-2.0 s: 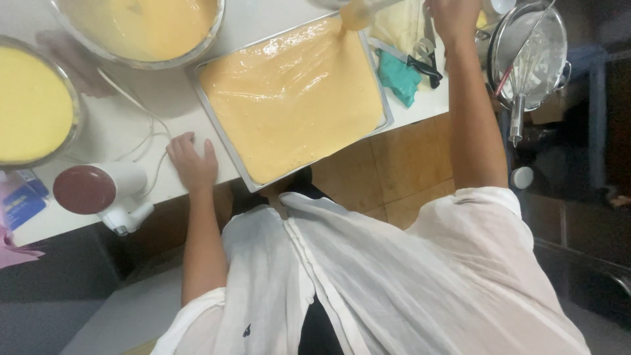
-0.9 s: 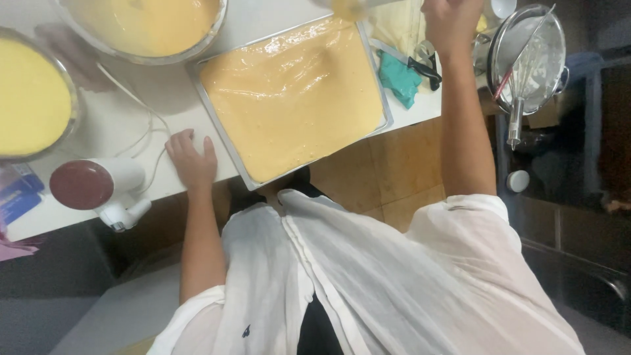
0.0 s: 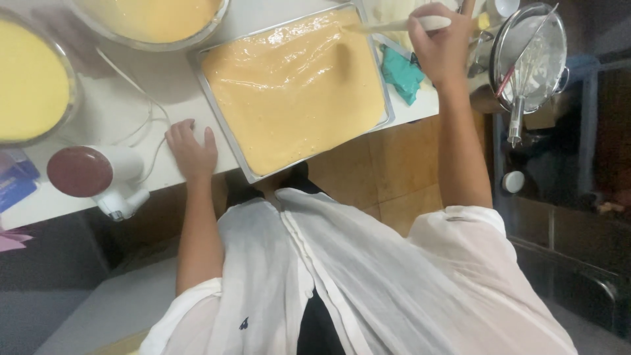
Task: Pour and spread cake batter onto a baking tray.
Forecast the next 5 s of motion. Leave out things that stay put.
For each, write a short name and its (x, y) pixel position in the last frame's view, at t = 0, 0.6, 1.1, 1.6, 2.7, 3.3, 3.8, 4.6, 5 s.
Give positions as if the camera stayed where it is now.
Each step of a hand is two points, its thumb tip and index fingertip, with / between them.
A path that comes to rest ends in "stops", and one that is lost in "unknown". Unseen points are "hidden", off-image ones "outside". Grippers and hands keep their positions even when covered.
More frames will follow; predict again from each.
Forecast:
white silicone spatula: (396, 26) (378, 54) (395, 85) (414, 96) (378, 46) (352, 105) (422, 115) (417, 114) (414, 99)
large steel mixing bowl of batter: (150, 14) (150, 14) (150, 14) (150, 14) (279, 33) (371, 60) (303, 39) (259, 47) (231, 49)
left hand: (209, 130)/(194, 123) (209, 131)/(193, 124) (208, 129)/(193, 123) (206, 128)/(191, 122) outside/(209, 5) (313, 19)/(313, 44) (239, 25)/(247, 15) (184, 45)/(202, 31) (157, 56)/(171, 31)
right hand: (414, 18)/(414, 18) (393, 64)/(393, 57) (419, 104)/(419, 93) (432, 109)/(433, 102) (404, 84)/(406, 64) (397, 146)/(391, 133) (467, 153)/(463, 138) (441, 133)/(444, 123) (446, 97)/(446, 104)

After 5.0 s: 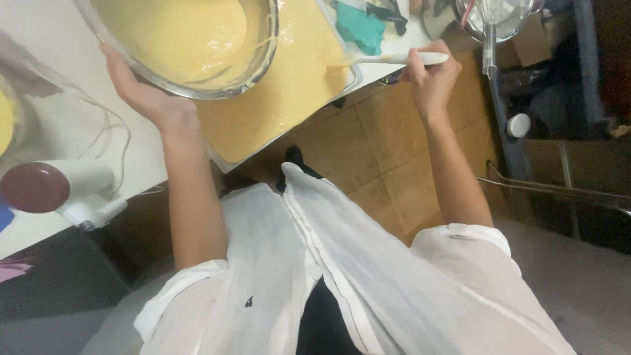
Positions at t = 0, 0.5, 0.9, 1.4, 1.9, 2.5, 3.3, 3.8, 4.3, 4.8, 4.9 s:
white silicone spatula: (386, 59) (376, 29) (384, 40) (370, 0) (395, 58) (380, 66) (250, 16) (76, 17) stops
large steel mixing bowl of batter: (179, 35) (115, 57) (96, 64) (98, 65) (104, 74) (107, 88) (73, 62) (40, 37) (49, 59) stops
rectangular metal baking tray: (276, 89) (276, 89) (276, 89) (276, 89) (276, 89) (276, 89) (276, 89) (276, 89) (276, 89) (276, 89) (244, 81)
left hand: (103, 52)/(115, 25) (48, 99)/(50, 66) (41, 115)/(44, 81) (50, 128)/(49, 96) (54, 128)/(54, 97) (54, 132)/(52, 102) (57, 100)/(65, 69) (36, 59)/(36, 32) (142, 139)/(149, 135) (219, 168)/(226, 172) (220, 168)/(227, 171)
right hand: (413, 49)/(415, 57) (390, 11)/(396, 21) (392, 10)/(397, 22) outside (410, 40)/(414, 50) (386, 74)/(387, 64) (308, 15)/(292, 18) (259, 163)/(265, 168) (324, 127)/(326, 138) (324, 132)/(317, 138) (314, 138)/(311, 141)

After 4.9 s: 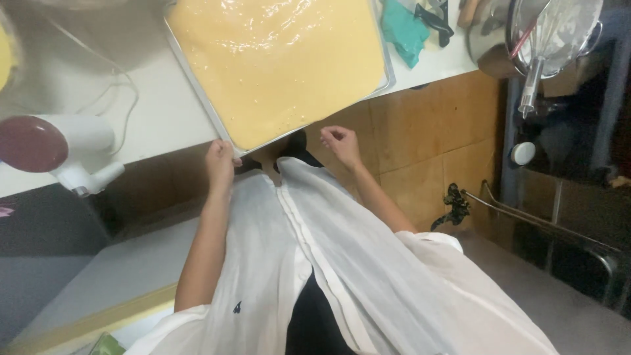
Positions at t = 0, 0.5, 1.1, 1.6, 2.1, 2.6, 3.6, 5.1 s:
rectangular metal baking tray: (278, 59) (284, 62) (275, 56) (281, 44) outside outside (255, 48) (255, 48)
left hand: (228, 142)/(233, 146) (232, 142)/(234, 139) (189, 110)/(186, 101) (186, 95)/(184, 78) outside outside (171, 123)/(171, 119) (153, 105)/(165, 124)
right hand: (329, 128)/(324, 130) (407, 67)/(404, 65) (380, 79)/(375, 76) (395, 59)/(391, 57) outside outside (385, 30)/(383, 36) outside

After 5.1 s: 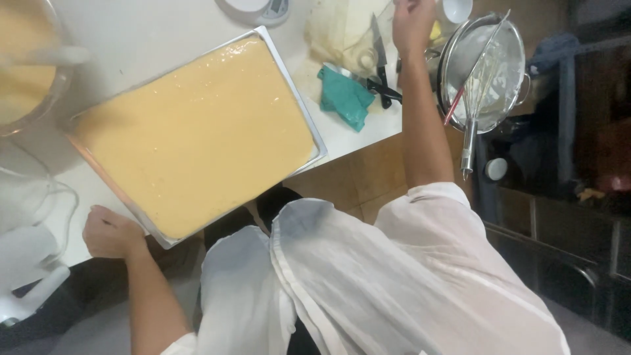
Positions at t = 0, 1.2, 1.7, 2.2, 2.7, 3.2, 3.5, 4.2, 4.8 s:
clear plastic ruler: hidden (286, 50) (278, 50) (277, 49) (297, 72) (280, 47) (295, 65) (289, 57) (287, 52)
left hand: (94, 209)/(110, 221) (106, 200)/(114, 213) stops
right hand: outside (258, 75)/(262, 76) (251, 72)/(257, 74) (253, 72)/(257, 73) (266, 91)/(270, 93) (252, 71)/(256, 74) (262, 88)/(266, 90) (259, 82)/(263, 84) (258, 78)/(262, 79)

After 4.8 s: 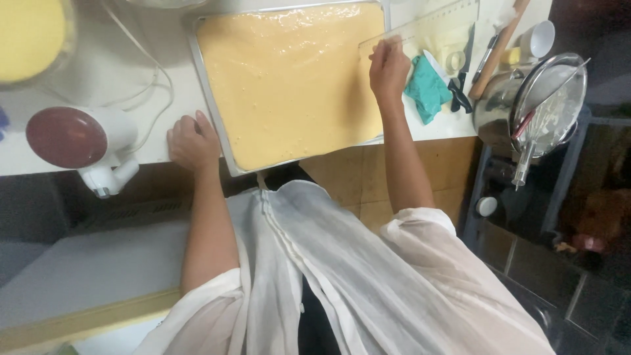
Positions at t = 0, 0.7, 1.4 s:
clear plastic ruler: (420, 27) (425, 29) (488, 68)
right hand: (380, 42)/(382, 45) (376, 45)/(380, 49) (415, 54)/(414, 58)

